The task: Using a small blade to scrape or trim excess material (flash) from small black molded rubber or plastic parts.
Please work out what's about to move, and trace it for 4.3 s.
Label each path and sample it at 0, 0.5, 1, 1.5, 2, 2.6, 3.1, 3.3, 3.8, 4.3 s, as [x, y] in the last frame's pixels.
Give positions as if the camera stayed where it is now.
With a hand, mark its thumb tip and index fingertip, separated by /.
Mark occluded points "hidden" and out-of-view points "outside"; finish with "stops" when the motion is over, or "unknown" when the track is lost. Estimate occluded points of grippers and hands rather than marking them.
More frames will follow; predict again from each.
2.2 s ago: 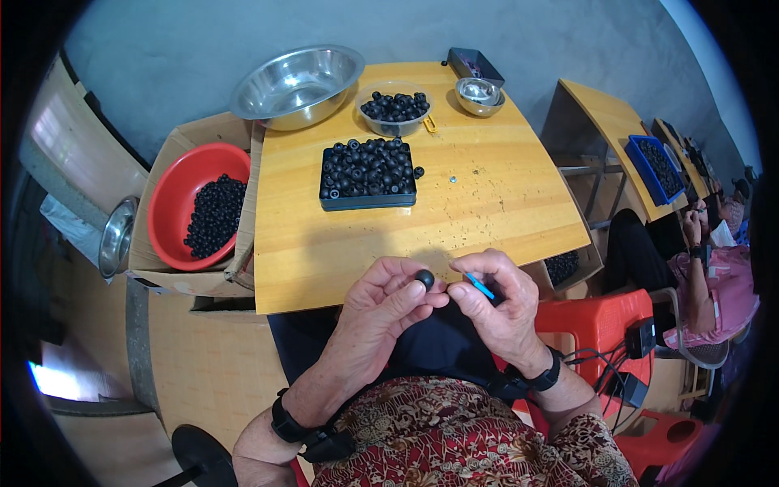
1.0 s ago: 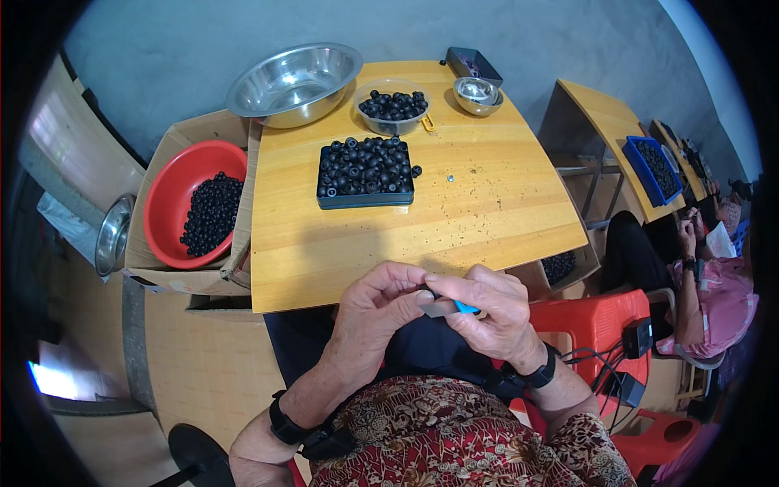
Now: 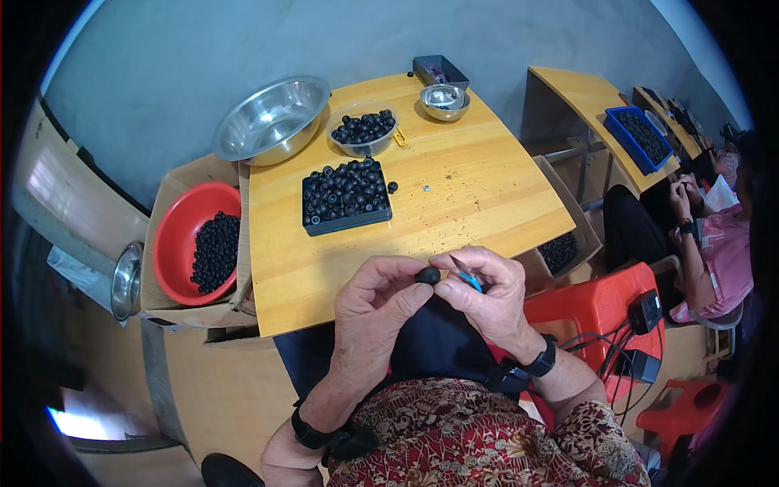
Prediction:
small blade with blue handle: [469, 279] [463, 276] [464, 288] [461, 296] [463, 302] [469, 305] [461, 289] [455, 290] [444, 277] [446, 284]
left hand: [426, 291]/[420, 266] [418, 285]/[415, 263] [421, 286]/[424, 266] [418, 285]/[422, 272] [427, 288]/[431, 269] [429, 291]/[432, 272] [417, 287]/[416, 269] [417, 291]/[415, 274] [408, 291]/[406, 279] [409, 282]/[410, 271]
right hand: [439, 289]/[438, 262] [435, 289]/[434, 260] [436, 294]/[435, 265] [438, 295]/[436, 264] [441, 297]/[439, 270] [439, 298]/[448, 277] [446, 298]/[467, 284] [442, 298]/[457, 284] stops

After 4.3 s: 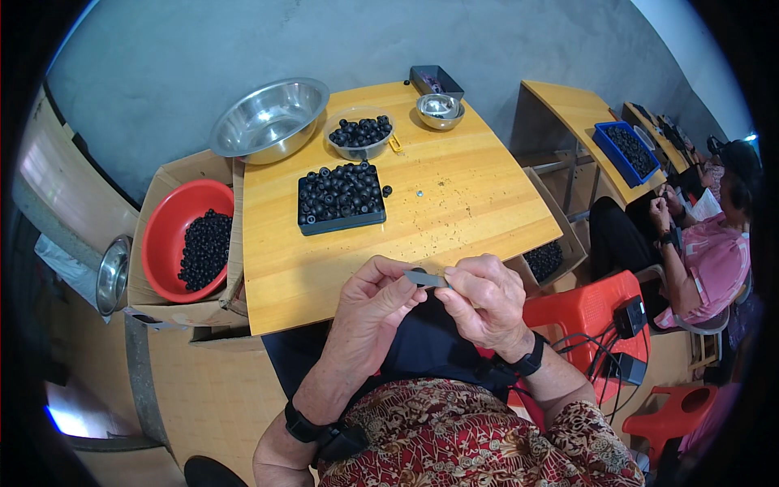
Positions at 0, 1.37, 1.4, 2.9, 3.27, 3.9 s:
small blade with blue handle: [442, 282] [445, 286] [446, 286] [459, 286] stops
right hand: [438, 291]/[450, 280] [438, 293]/[452, 281] [437, 293]/[451, 280] [433, 294]/[438, 270] [434, 290]/[435, 267] [435, 293]/[433, 266]

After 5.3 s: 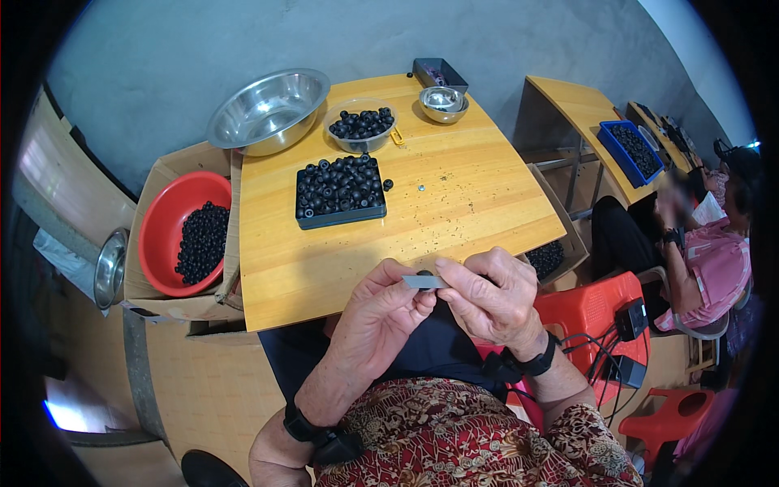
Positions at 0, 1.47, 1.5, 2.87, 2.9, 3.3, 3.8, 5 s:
small blade with blue handle: [439, 282] [458, 304] [456, 304] [446, 292] [444, 293] [442, 289] [458, 273] [477, 236]
small black molded part: [425, 278] [428, 283] [428, 283] [416, 281] [414, 282] [402, 279] hidden hidden
small black molded part: [388, 184] [388, 184] [388, 184] [388, 184] [388, 184] [388, 184] [388, 184] [432, 231]
left hand: [406, 285]/[409, 276] [411, 284]/[414, 280] [411, 284]/[415, 281] [412, 282]/[415, 268] [410, 282]/[412, 268] [396, 277]/[404, 266] [172, 205]/[168, 202] [433, 236]/[433, 218]
right hand: [443, 292]/[442, 265] [440, 297]/[438, 274] [437, 298]/[435, 276] [431, 296]/[427, 275] [429, 297]/[426, 276] [424, 294]/[425, 283] [437, 273]/[440, 270] [458, 244]/[459, 222]

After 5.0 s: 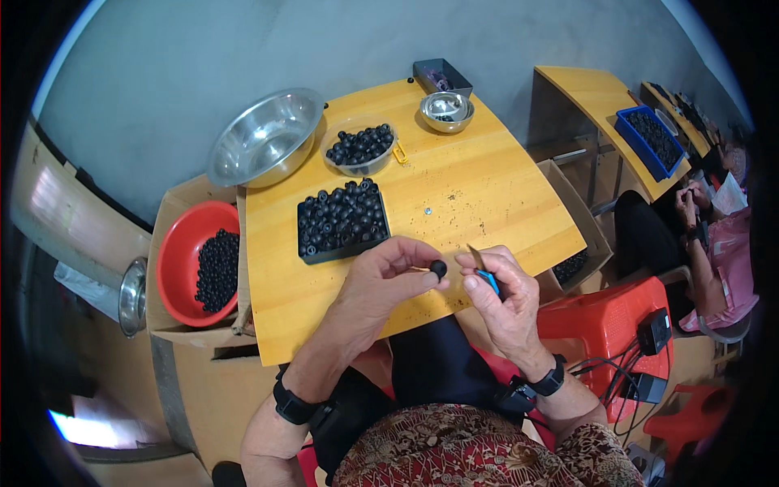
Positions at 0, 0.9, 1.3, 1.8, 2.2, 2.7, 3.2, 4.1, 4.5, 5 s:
small blade with blue handle: [484, 274] [430, 339] [431, 344] [428, 344] [446, 333] [441, 339] [441, 342] [431, 337] [413, 339] [411, 338]
small black molded part: [437, 268] [391, 344] [396, 346] [394, 345] [392, 342] [400, 347] [394, 347] [386, 343] stops
left hand: [436, 278]/[436, 256] [385, 344]/[385, 325] [386, 347]/[393, 327] [386, 348]/[397, 326] [386, 345]/[395, 327] [394, 347]/[401, 328] [389, 349]/[400, 332] [378, 342]/[386, 337] [378, 344]/[383, 343] [378, 344]/[380, 342]
right hand: [464, 283]/[464, 259] [404, 351]/[398, 327] [406, 353]/[404, 332] [406, 355]/[405, 334] [428, 334]/[434, 325] [424, 343]/[426, 327] [421, 349]/[415, 331] [427, 342]/[431, 335] [422, 343]/[420, 339] [424, 343]/[418, 338]

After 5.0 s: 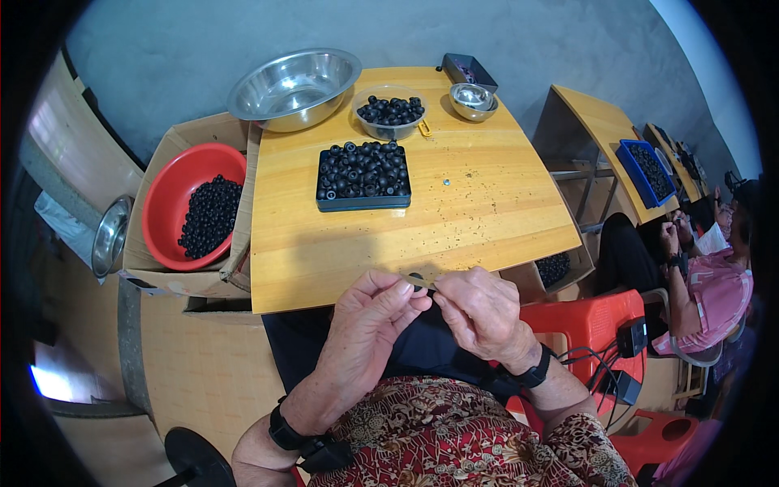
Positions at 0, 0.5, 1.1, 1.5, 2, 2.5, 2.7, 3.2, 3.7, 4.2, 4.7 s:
small blade with blue handle: [433, 286] [433, 289] [485, 277] [450, 312] [459, 291] [449, 297] [445, 310] [463, 288] [456, 287] [458, 282] [459, 274]
small black molded part: [415, 281] [417, 287] [422, 292] [426, 289] [426, 289] [422, 283] [423, 285] [310, 215] hidden hidden hidden
left hand: [401, 288]/[403, 286] [406, 292]/[403, 292] [408, 295]/[415, 292] [412, 290]/[414, 290] [410, 290]/[415, 288] [413, 291]/[416, 283] [412, 289]/[416, 288] [299, 220]/[298, 218] [303, 155]/[302, 142] [360, 136]/[356, 134] [357, 136]/[354, 137]
right hand: [443, 295]/[443, 285] [442, 295]/[441, 284] [464, 277]/[474, 255] [437, 307]/[438, 282] [434, 305]/[435, 271] [436, 302]/[432, 273] [441, 307]/[434, 281] [443, 288]/[443, 270] [437, 288]/[436, 270] [443, 285]/[441, 267] [443, 273]/[441, 261]

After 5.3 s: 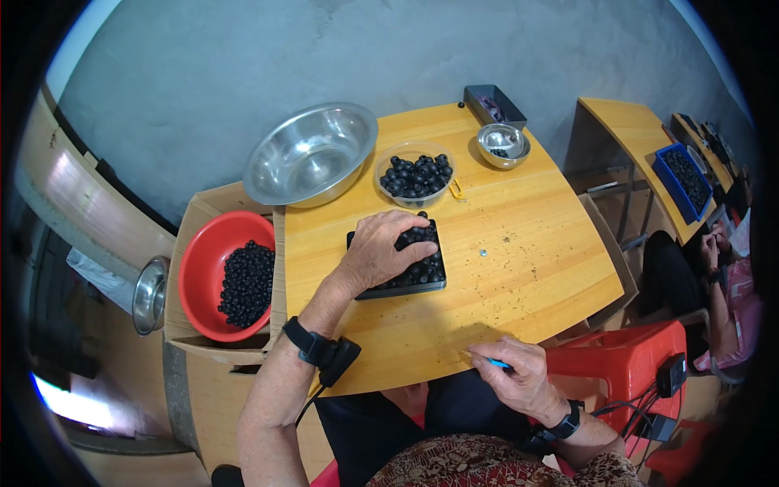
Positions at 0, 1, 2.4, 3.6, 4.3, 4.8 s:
handful of small black molded parts: hidden [407, 241] [412, 232] [437, 313] [408, 320] [408, 320]
small black molded part: hidden hidden hidden [361, 309] [392, 336] [422, 359]
left hand: [429, 249]/[422, 224] [421, 239]/[410, 235] [428, 230]/[411, 232] [438, 329]/[435, 311] [357, 316]/[355, 303] [412, 347]/[421, 351]

